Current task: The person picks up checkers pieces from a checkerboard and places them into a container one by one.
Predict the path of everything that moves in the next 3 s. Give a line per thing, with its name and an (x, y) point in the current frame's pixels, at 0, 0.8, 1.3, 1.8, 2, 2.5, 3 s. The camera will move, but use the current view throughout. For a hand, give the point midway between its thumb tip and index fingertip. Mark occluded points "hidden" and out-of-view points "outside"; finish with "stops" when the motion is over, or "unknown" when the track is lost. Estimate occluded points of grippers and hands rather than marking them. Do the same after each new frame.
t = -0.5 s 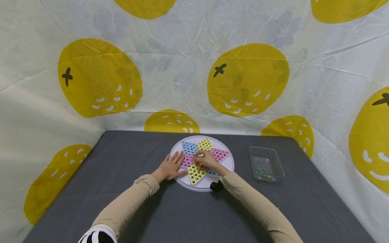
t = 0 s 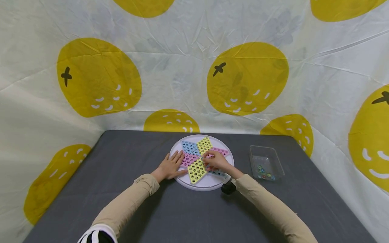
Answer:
small glass marble checkers piece: (201, 158) (218, 158) (231, 159) (242, 158) (247, 157) (261, 154) hidden
right hand: (206, 160) (223, 160) (236, 160) (247, 159) (252, 158) (267, 154) unknown

